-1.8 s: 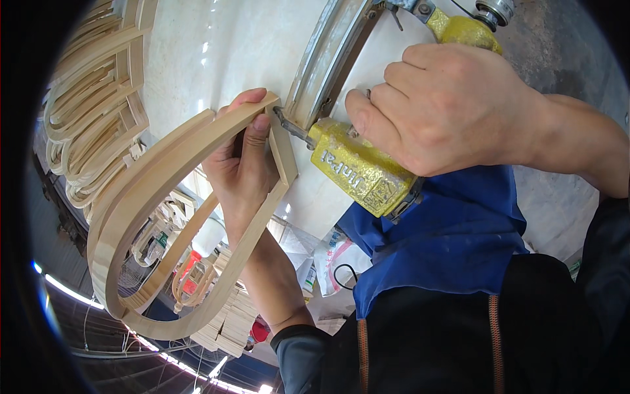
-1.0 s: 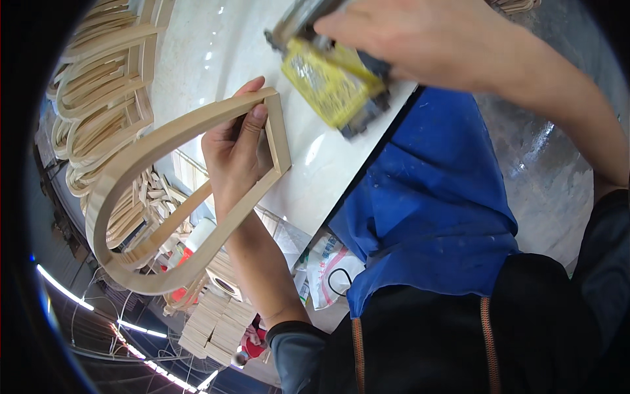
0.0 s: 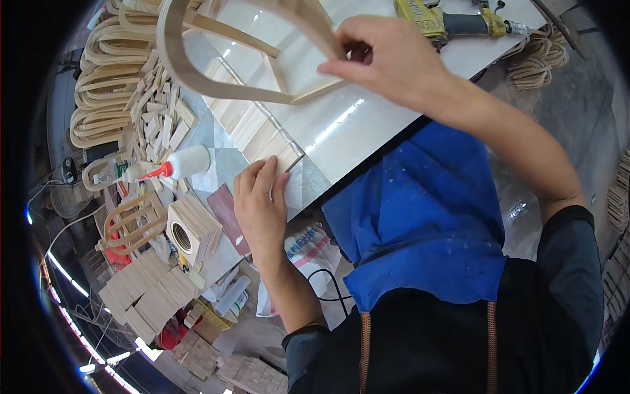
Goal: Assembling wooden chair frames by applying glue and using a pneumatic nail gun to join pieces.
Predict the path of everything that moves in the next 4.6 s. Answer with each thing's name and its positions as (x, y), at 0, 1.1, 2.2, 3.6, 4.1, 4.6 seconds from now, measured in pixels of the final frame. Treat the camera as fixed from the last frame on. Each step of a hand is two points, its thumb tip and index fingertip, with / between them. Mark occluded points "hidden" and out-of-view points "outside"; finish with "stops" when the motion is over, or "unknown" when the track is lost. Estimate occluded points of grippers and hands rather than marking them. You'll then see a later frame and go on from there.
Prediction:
yellow pneumatic nail gun: (445, 18) (445, 18) (445, 18) (445, 18) (445, 18) (436, 47)
arched wooden chair frame: (246, 49) (234, 50) (245, 61) (250, 73) (232, 77) (238, 49)
short wooden slat: (285, 160) (356, 86) (344, 90) (347, 86) (343, 65) (345, 66)
left hand: (282, 176)/(272, 161) (335, 106)/(321, 83) (346, 103)/(336, 84) unknown
right hand: (339, 65)/(337, 43) (371, 69)/(366, 66) (342, 66)/(342, 60) (350, 71)/(352, 72) (425, 62)/(399, 40) (458, 58)/(455, 39)

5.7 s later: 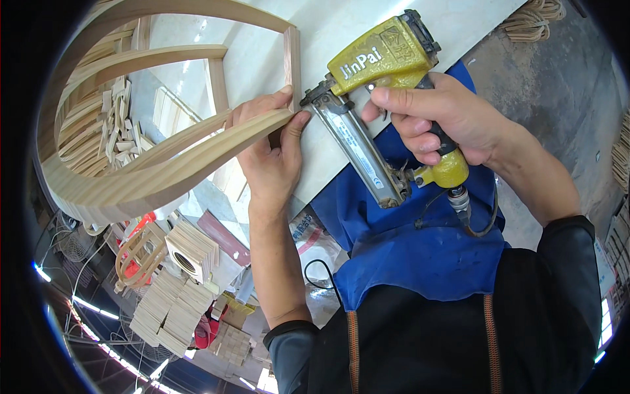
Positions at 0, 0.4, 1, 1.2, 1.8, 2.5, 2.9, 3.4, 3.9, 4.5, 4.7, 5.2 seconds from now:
yellow pneumatic nail gun: (399, 103) (398, 102) (446, 37) (437, 49) (397, 54) (390, 66) (389, 70) (386, 67) (385, 68) (382, 68) (384, 67) outside
arched wooden chair frame: (162, 108) (166, 97) (173, 80) (172, 89) (163, 136) (160, 146) (161, 144) (161, 142) (161, 141) (160, 143) (160, 141) (175, 122)
short wooden slat: (292, 67) (293, 68) (295, 69) (289, 78) (287, 83) (285, 85) (284, 87) (284, 88) (284, 89) (283, 90) (283, 92) (289, 91)
right hand: (375, 96)/(365, 120) (378, 95)/(370, 122) (449, 102)/(440, 81) (457, 41)/(459, 28) (404, 47)/(385, 26) (400, 55)/(385, 38) (400, 59)/(384, 44) (388, 60)/(377, 47) (389, 55)/(385, 48) (387, 56)/(380, 46) (387, 52)/(377, 39) outside

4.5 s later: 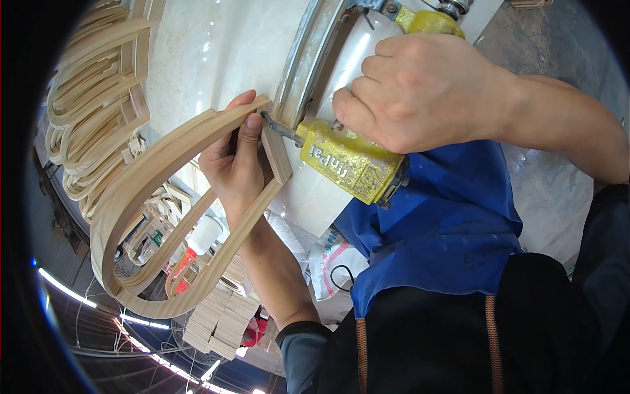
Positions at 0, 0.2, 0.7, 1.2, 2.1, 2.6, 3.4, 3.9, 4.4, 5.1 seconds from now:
yellow pneumatic nail gun: (360, 113) (362, 111) (347, 19) (356, 2) (356, 2) (356, 2) (356, 2) (356, 2) (356, 2) (387, 97)
arched wooden chair frame: (185, 207) (185, 204) (194, 182) (185, 168) (173, 158) (178, 151) (182, 198) (185, 198) (184, 194) (186, 178)
short wooden slat: hidden hidden hidden (261, 211) (317, 197) (299, 153) (295, 158) (295, 162) (284, 135) (290, 127)
left hand: (255, 117)/(249, 99) (255, 116)/(250, 98) (258, 126)/(248, 98) (275, 221)/(254, 208) (318, 214)/(314, 200) (296, 170)/(258, 162) (306, 167)/(287, 153) stops
right hand: (365, 95)/(355, 87) (364, 90)/(349, 80) (370, 20)/(364, 2) (264, 118)/(233, 103) (342, 219)/(323, 206) (315, 135)/(302, 134) (296, 142)/(294, 139) (292, 144)/(291, 141) (300, 151)/(275, 149) (422, 80)/(415, 59)

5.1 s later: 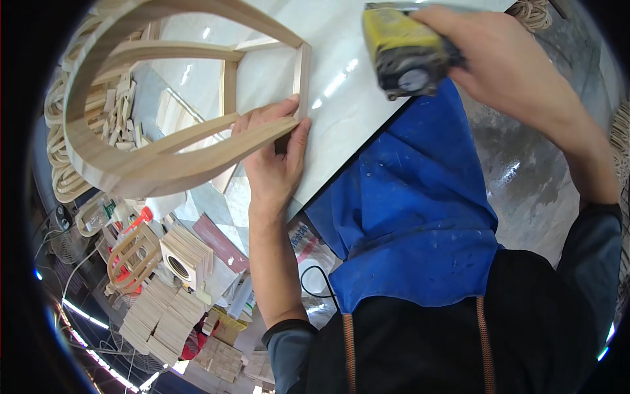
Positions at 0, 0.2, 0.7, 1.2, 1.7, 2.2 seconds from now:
yellow pneumatic nail gun: (413, 47) (436, 89) (394, 127) (389, 124) (390, 122) (404, 110)
arched wooden chair frame: (182, 98) (184, 106) (198, 116) (194, 116) (190, 116) (181, 105)
right hand: (435, 50)/(432, 35) (435, 100)/(421, 85) (367, 110)/(351, 129) (373, 113)/(364, 131) (377, 115)/(370, 137) (386, 107)/(377, 121)

